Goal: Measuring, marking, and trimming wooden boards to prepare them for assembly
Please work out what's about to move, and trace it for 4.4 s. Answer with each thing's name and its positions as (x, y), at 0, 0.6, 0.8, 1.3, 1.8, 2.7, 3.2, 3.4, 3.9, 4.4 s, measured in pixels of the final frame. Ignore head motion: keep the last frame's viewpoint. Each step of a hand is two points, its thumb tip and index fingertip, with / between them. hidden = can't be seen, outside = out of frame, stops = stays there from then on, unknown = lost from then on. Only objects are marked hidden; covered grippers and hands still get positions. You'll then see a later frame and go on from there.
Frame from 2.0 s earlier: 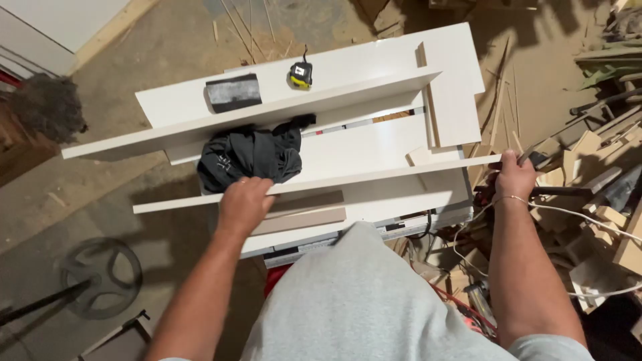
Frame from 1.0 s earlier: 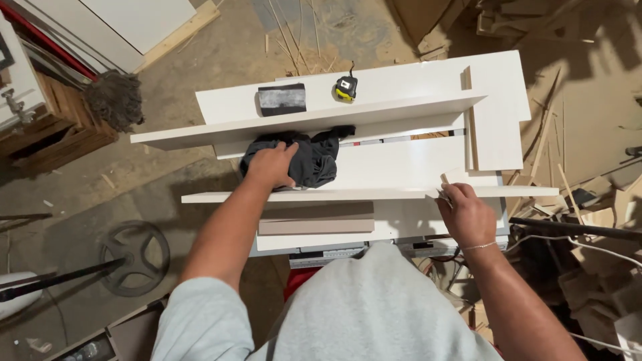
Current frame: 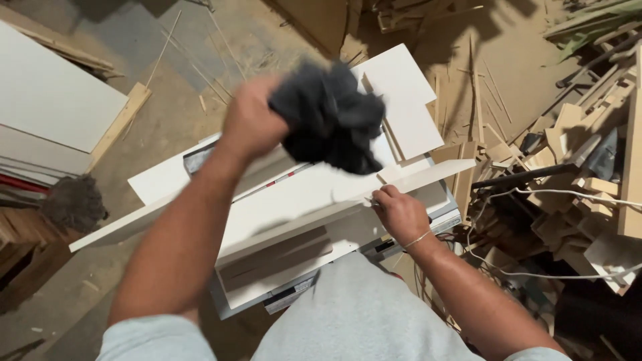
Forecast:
black cloth: (329, 115) (313, 98) (313, 102) (303, 111) stops
long pale wooden board: (321, 218) (316, 219) (316, 218) (340, 210) (272, 206) (279, 190) (273, 187) (274, 183) (280, 185) (284, 185)
orange and black utility knife: (378, 204) (373, 202) (374, 201) (379, 198) (334, 193) (324, 183) (328, 175) (327, 173) (335, 181) (338, 202)
left hand: (298, 106)/(296, 101) (316, 98)/(300, 97) (312, 109)/(295, 101) (263, 249)/(261, 240) (206, 247)/(203, 246) (208, 231)/(207, 228) (144, 265)/(141, 274) (121, 276)/(104, 292) (146, 261)/(152, 259) (146, 265)/(162, 253)
right hand: (376, 207)/(375, 198) (374, 205)/(374, 199) (374, 204)/(373, 196) (382, 201)/(378, 194) (326, 187)/(325, 189) (301, 191)/(300, 186) (301, 186)/(299, 182) (302, 184)/(301, 180) (310, 194)/(311, 189) (316, 204)/(323, 202)

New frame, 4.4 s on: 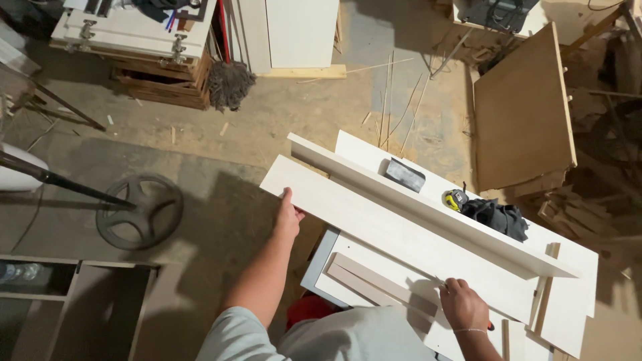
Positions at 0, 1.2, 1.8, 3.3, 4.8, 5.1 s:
long pale wooden board: (426, 211) (426, 211) (426, 211) (418, 227) (408, 333) (404, 326)
orange and black utility knife: (466, 307) (460, 303) (463, 316) outside outside outside
left hand: (288, 187)/(296, 189) (268, 177)/(268, 184) (257, 143)/(254, 147) (384, 208)/(384, 200) (361, 306)/(367, 313) (357, 320)/(367, 319)
right hand: (446, 288)/(450, 292) (455, 298)/(453, 289) (453, 309)/(453, 304) outside outside outside

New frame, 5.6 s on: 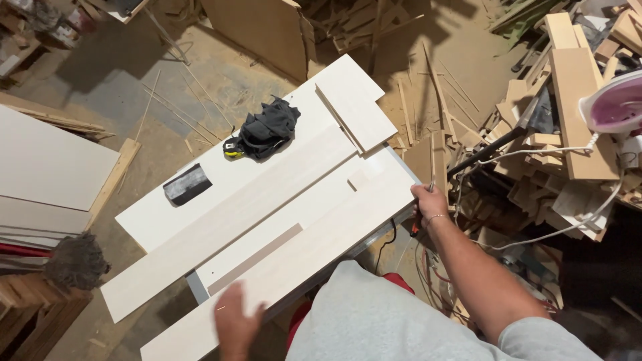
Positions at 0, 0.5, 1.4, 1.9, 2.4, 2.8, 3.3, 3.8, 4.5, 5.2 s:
long pale wooden board: (293, 263) (292, 264) (322, 237) (312, 247) (329, 228) stops
orange and black utility knife: (421, 213) (419, 216) (436, 200) (442, 224) (411, 311) (444, 277) (465, 194) (462, 185) stops
left hand: (264, 302)/(242, 281) (150, 330)/(140, 351) (166, 320)/(170, 328) (267, 266)/(249, 250) (317, 239)/(309, 217) (367, 211)/(362, 189) (405, 176)/(388, 159) stops
right hand: (412, 187)/(416, 190) (412, 188)/(413, 188) (428, 172)/(431, 170) (438, 192)/(429, 205) (401, 290)/(401, 291) (449, 251)/(440, 254) (461, 185)/(453, 181) (460, 184)/(450, 180) (458, 181)/(450, 178) (453, 179)/(445, 177)

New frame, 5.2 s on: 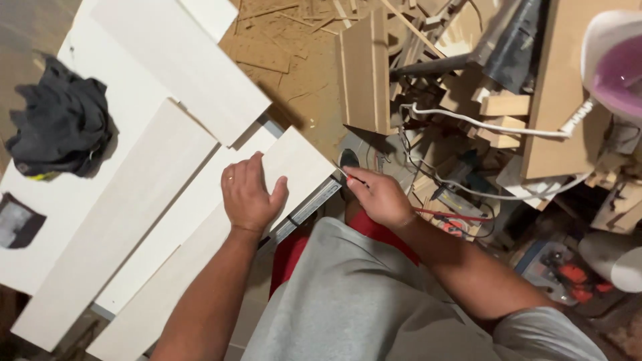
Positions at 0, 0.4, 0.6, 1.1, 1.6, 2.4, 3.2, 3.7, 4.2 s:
orange and black utility knife: (359, 183) (352, 169) (347, 173) (350, 183) (347, 184) (352, 186) (353, 188) (353, 189) (361, 189)
right hand: (350, 179)/(344, 168) (350, 172)/(344, 159) (344, 172)/(336, 178) (339, 165)/(331, 169) (338, 169)/(329, 170) (344, 173)/(333, 174) (346, 174)/(334, 174) (344, 174)/(333, 176) (354, 161)/(337, 163)

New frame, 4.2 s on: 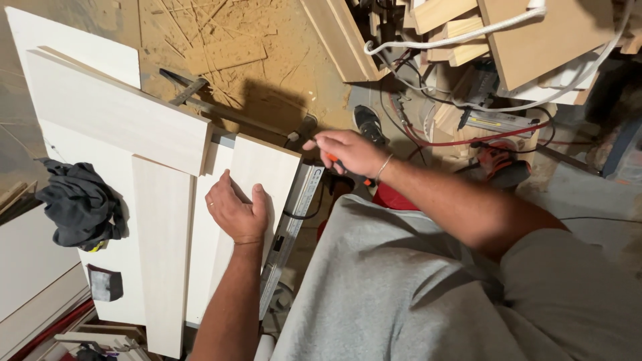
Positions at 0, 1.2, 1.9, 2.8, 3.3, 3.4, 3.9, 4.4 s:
orange and black utility knife: (341, 164) (322, 164) (349, 182) (364, 176) (322, 151) (318, 149) (317, 147) (354, 172)
left hand: (258, 186)/(228, 172) (258, 186)/(228, 172) (258, 187)/(225, 172) (234, 216)/(220, 207) (237, 247)/(212, 242) (235, 249)/(213, 245) (237, 246)/(220, 241) (240, 244)/(223, 239)
right hand: (320, 140)/(308, 147) (311, 163)/(304, 152) (332, 142)/(325, 144) (358, 168)/(357, 156) (317, 154)/(317, 152) (314, 153)/(313, 147) (312, 149)/(317, 147) (317, 149)/(317, 149)

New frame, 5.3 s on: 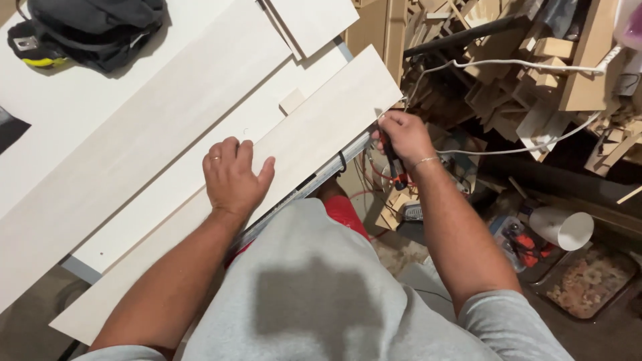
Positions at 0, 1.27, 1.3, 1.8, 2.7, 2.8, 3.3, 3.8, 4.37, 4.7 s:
orange and black utility knife: (391, 155) (416, 108) (416, 107) (411, 97) (411, 115) (412, 115) (395, 150) (385, 158) (336, 169) (354, 187)
left hand: (271, 161)/(249, 147) (272, 161)/(250, 147) (272, 160)/(250, 147) (270, 161)/(248, 148) (272, 161)/(248, 149) (271, 161)/(248, 149) (270, 162)/(249, 150) (270, 160)/(248, 148) (270, 161)/(247, 147) (256, 181)/(238, 154)
right hand: (379, 121)/(374, 125) (411, 102)/(409, 104) (411, 101)/(409, 103) (408, 96)/(406, 99) (405, 103)/(401, 107) (404, 105)/(399, 109) (381, 127)/(378, 127) (371, 130)/(366, 134) (333, 162)/(329, 168) (341, 156)/(337, 160)

